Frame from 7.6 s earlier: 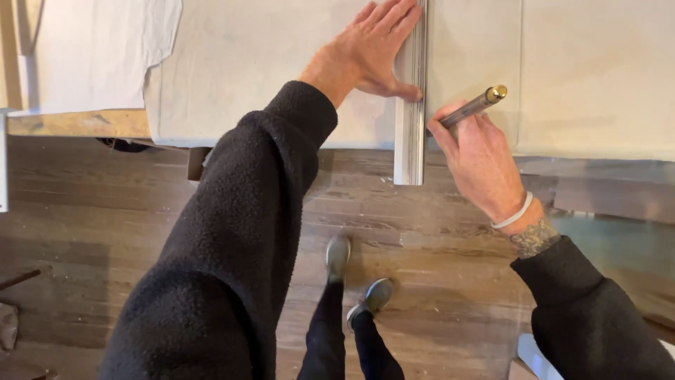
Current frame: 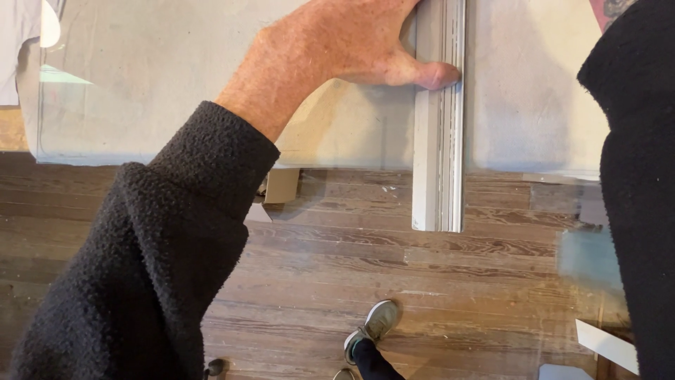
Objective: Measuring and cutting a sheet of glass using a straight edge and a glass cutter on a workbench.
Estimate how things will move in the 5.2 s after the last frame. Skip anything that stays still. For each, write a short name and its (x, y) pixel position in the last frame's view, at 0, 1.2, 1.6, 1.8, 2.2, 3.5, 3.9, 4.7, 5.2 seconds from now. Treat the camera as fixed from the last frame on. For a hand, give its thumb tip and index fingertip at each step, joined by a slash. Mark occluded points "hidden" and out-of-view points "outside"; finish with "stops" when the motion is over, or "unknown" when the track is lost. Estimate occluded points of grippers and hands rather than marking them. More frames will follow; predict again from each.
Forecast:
brass-capped glass cutter: hidden hidden hidden hidden (662, 169) (582, 250) (578, 77) outside (585, 135)
aluminium straight edge: hidden hidden hidden hidden hidden outside (467, 0) (472, 20) (482, 2)

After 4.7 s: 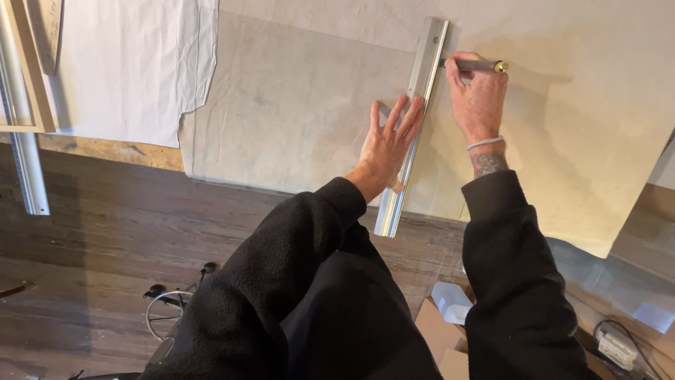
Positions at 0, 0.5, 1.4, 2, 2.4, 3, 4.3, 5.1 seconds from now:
brass-capped glass cutter: (474, 65) (440, 199) (436, 242) (458, 156) (482, 75) (482, 74) (437, 214) (427, 260)
left hand: (397, 190)/(420, 109) (404, 183)/(427, 101) (408, 178)/(426, 98) (407, 186)/(429, 106) (401, 171)/(426, 111) (404, 185)/(428, 111) (409, 176)/(427, 98) (402, 175)/(418, 102)
right hand: (449, 65)/(448, 63) (419, 185)/(422, 177) (418, 226)/(423, 215) (438, 146)/(436, 138) (455, 72)/(453, 67) (456, 69)/(453, 65) (418, 208)/(413, 203) (410, 231)/(423, 248)

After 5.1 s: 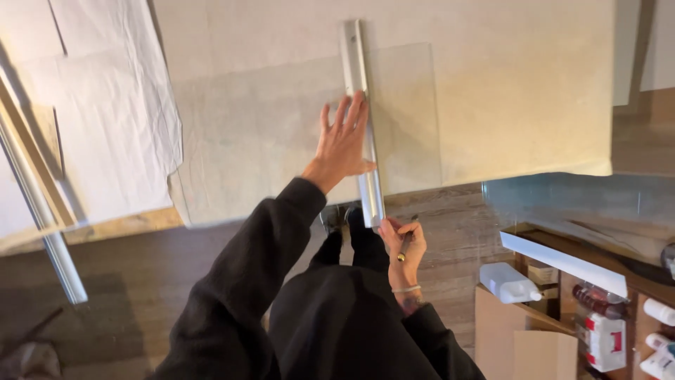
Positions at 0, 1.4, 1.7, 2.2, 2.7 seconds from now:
brass-capped glass cutter: (406, 242) (537, 87) (545, 65) stops
aluminium straight edge: (363, 123) (490, 37) (494, 9) stops
clear glass sheet: (306, 132) (306, 132) (306, 132) (290, 126) (285, 108)
left hand: (370, 170)/(365, 102) (491, 64)/(472, 36) (455, 138)/(456, 129) (293, 194)/(277, 205) (258, 177)/(245, 179)
right hand: (386, 219)/(401, 232) (539, 108)/(531, 87) (529, 88)/(516, 78) (382, 63)/(369, 30) (408, 112)/(406, 78)

